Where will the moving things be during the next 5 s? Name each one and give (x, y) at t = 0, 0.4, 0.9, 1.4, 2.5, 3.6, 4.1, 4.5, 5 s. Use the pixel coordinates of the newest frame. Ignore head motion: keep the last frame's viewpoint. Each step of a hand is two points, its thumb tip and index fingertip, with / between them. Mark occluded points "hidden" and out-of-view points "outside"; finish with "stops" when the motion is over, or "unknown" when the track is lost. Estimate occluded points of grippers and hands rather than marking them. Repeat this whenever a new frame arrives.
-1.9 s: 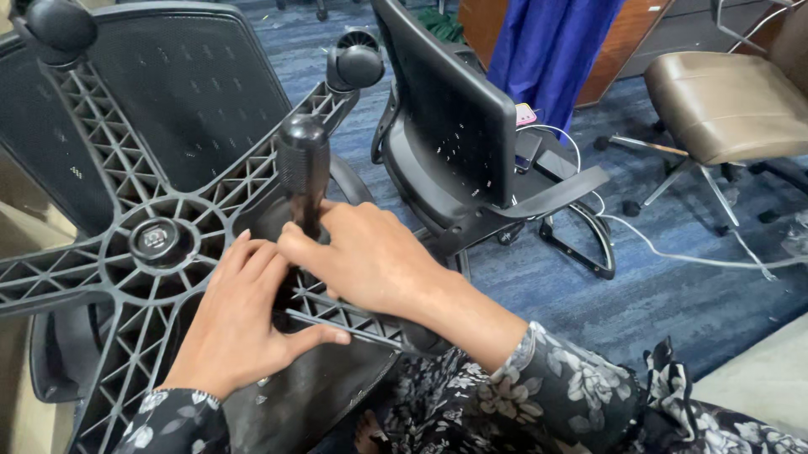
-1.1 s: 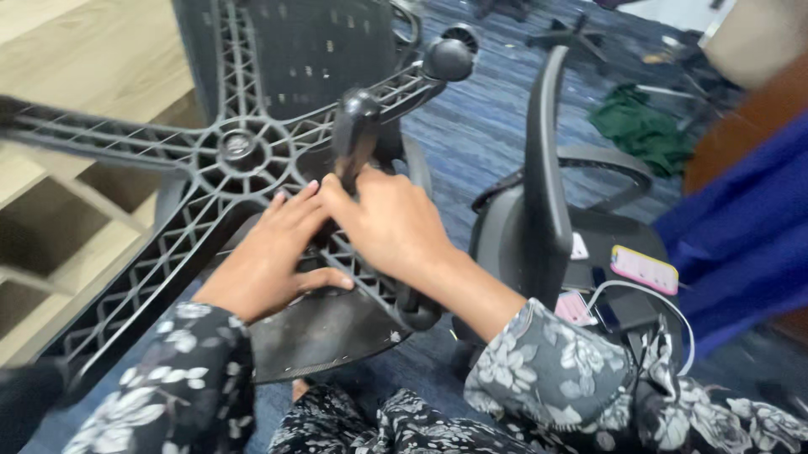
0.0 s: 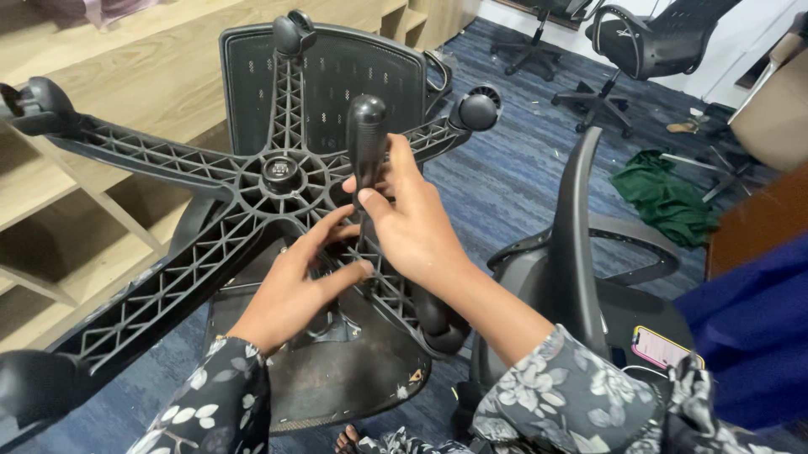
black-handled screwdriver: (366, 170) (355, 162) (362, 176) (343, 199) (351, 183) (350, 181) (344, 177) (359, 190) (339, 192)
left hand: (365, 277)/(348, 208) (357, 239)/(355, 226) (356, 244)/(332, 225) (340, 251)/(340, 236) (356, 250)/(349, 226) (376, 229)/(362, 209) (380, 233)/(378, 229) (383, 247)/(366, 240) (386, 248)/(366, 229)
right hand: (362, 192)/(365, 136) (342, 187)/(348, 151) (339, 195)/(367, 143) (312, 203)/(344, 135) (352, 208)/(370, 95) (354, 192)/(373, 93) (335, 194)/(349, 97) (346, 193)/(377, 119) (344, 201)/(351, 136)

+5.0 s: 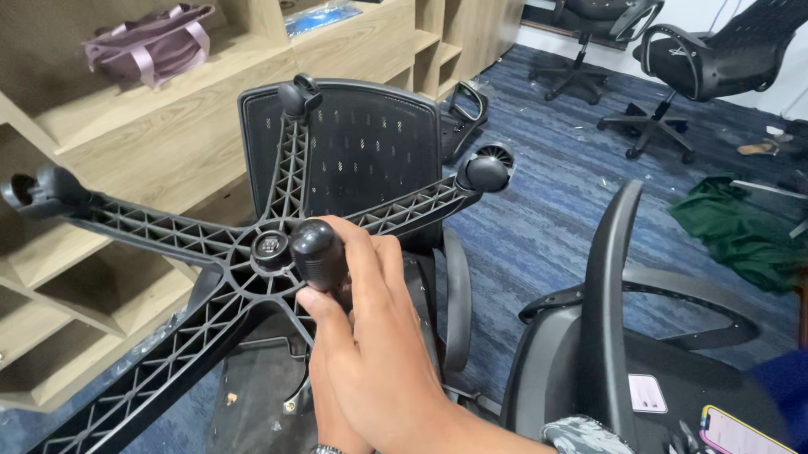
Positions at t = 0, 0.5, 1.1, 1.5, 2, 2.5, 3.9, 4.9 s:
black-handled screwdriver: (323, 274) (345, 261) (361, 253) (319, 274) (338, 286) (348, 242) (345, 250) (369, 243)
left hand: (381, 326)/(363, 301) (361, 334)/(352, 308) (367, 329)/(356, 308) (358, 337)/(344, 332) (353, 318)/(336, 298) (349, 309)/(354, 291) (351, 317)/(353, 305) (363, 312)/(357, 307)
right hand: (315, 296)/(324, 225) (314, 291)/(349, 211) (342, 268)/(373, 189) (295, 312)/(324, 219) (289, 299)/(336, 245) (309, 260)/(346, 223) (335, 286)/(347, 215) (337, 255)/(370, 206)

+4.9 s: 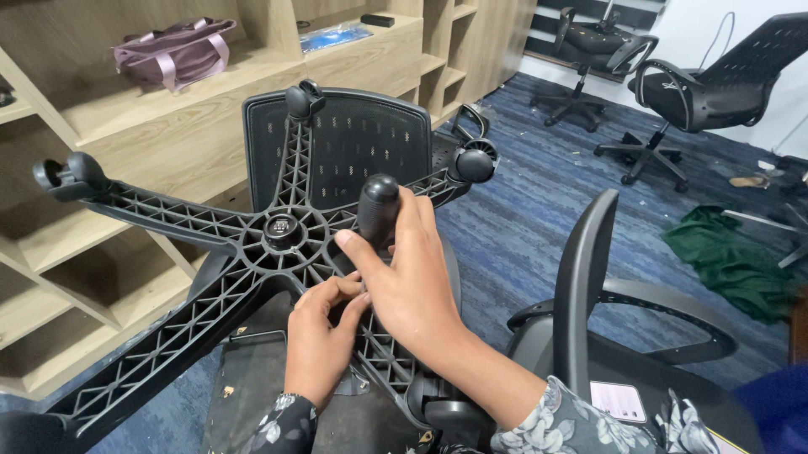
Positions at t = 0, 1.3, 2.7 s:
black-handled screwdriver: (374, 232) (377, 232) (357, 218)
right hand: (345, 237)/(377, 196) (353, 236)/(370, 147) (313, 268)/(323, 179)

